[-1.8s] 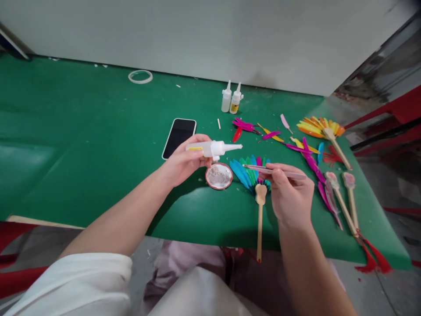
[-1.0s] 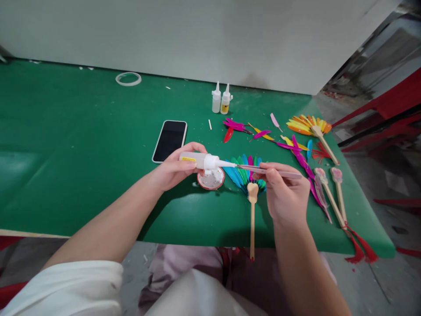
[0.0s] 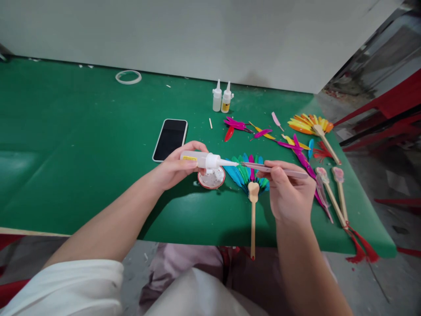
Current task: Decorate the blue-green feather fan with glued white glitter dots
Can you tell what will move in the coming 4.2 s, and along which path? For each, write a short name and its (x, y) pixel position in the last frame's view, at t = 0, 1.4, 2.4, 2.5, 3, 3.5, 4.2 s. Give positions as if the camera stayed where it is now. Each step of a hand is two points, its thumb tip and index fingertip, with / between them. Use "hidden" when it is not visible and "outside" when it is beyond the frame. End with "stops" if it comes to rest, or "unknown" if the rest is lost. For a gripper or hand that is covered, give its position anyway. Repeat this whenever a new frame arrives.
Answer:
white glue bottle with yellow label: (206, 161) (207, 158) (252, 153) (255, 153) (256, 158) stops
pink tweezers: (275, 170) (288, 173) (286, 168) stops
right hand: (272, 167)/(270, 163) (291, 168)/(287, 166) (277, 164)/(273, 166) (276, 164)/(272, 167) (273, 165)/(269, 168) stops

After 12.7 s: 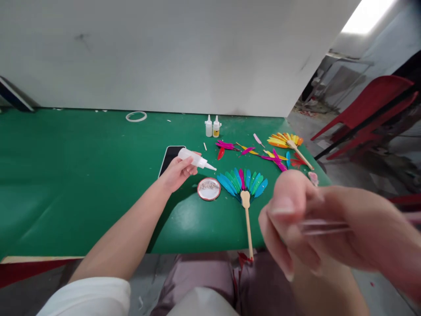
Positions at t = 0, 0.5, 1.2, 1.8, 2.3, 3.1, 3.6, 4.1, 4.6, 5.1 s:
white glue bottle with yellow label: (195, 160) (195, 160) (194, 159) (190, 160) (191, 160) (191, 160) (196, 168) (199, 178) stops
pink tweezers: hidden hidden (258, 169) (234, 179) (223, 177) (223, 179) (225, 179) (226, 175) stops
left hand: (194, 158)/(200, 156) (194, 158)/(200, 156) (192, 157)/(199, 155) (188, 153)/(194, 159) (193, 154)/(197, 160) (194, 154)/(196, 160) (199, 162)/(203, 169) (206, 171)/(210, 177) stops

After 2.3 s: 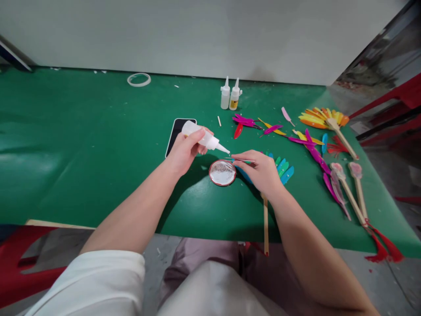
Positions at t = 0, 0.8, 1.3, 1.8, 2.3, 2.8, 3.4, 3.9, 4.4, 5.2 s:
white glue bottle with yellow label: (203, 137) (203, 137) (208, 148) (212, 160) (212, 160) (212, 159) (212, 160) (211, 162) (213, 160) (205, 144)
pink tweezers: (241, 161) (241, 163) (243, 163) (246, 158) (246, 158) (247, 157) (250, 158) (246, 160) (255, 158) (237, 165)
left hand: (206, 129)/(211, 137) (207, 129)/(209, 137) (214, 140)/(217, 149) (221, 152)/(224, 159) (222, 152)/(225, 160) (221, 151)/(225, 159) (222, 154)/(223, 160) (223, 155)/(222, 162) (224, 153)/(222, 162) (209, 131)/(217, 143)
right hand: (233, 162)/(230, 158) (233, 162)/(229, 163) (234, 161)/(230, 163) (239, 157)/(235, 158) (240, 157)/(235, 159) (241, 157)/(237, 159) (244, 154)/(241, 157) (241, 156)/(238, 161) (248, 152)/(242, 162) (234, 165)/(226, 167)

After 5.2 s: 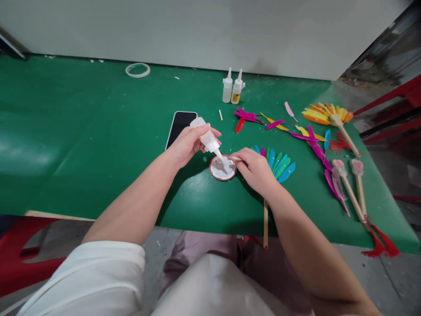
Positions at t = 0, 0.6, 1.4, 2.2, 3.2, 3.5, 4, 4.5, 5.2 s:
pink tweezers: (238, 160) (236, 162) (237, 165) (235, 171) (249, 158) (261, 169) (250, 167) (248, 167) (241, 174)
left hand: (211, 124)/(218, 136) (205, 114)/(214, 132) (204, 115)/(216, 131) (205, 116)/(213, 132) (209, 119)/(209, 140) (217, 131)/(209, 147) (205, 117)/(211, 132) (200, 114)/(209, 131) (196, 108)/(210, 124)
right hand: (236, 160)/(227, 161) (235, 162)/(229, 166) (234, 165)/(226, 168) (234, 170)/(227, 172) (239, 155)/(236, 162) (266, 149)/(245, 159) (241, 168)/(237, 165) (239, 168)/(234, 166) (234, 175)/(229, 176)

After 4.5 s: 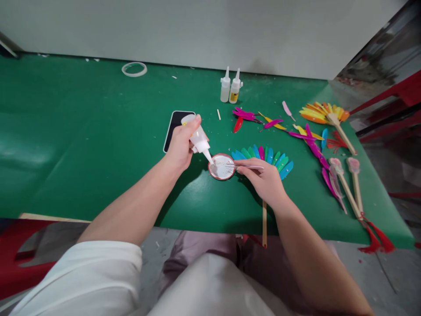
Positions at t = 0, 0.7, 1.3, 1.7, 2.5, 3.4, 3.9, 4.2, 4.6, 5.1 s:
white glue bottle with yellow label: (198, 137) (201, 130) (202, 130) (205, 133) (212, 151) (214, 156) (213, 153) (208, 138) (210, 138) (212, 136)
pink tweezers: (246, 166) (240, 173) (240, 173) (261, 159) (259, 157) (263, 155) (262, 156) stops
left hand: (198, 113)/(207, 131) (194, 107)/(208, 124) (192, 108)/(209, 125) (199, 110)/(210, 133) (218, 128)/(223, 154) (226, 143)/(225, 157) (224, 137)/(224, 155) (209, 116)/(216, 139) (210, 117)/(216, 139) (210, 117)/(218, 136)
right hand: (238, 167)/(232, 165) (233, 174)/(227, 175) (233, 173)/(227, 175) (253, 158)/(252, 157) (255, 154)/(253, 153) (258, 151)/(256, 151) (257, 152)/(256, 152) (251, 157)/(250, 156) (253, 157)/(252, 155) (255, 155)/(253, 154)

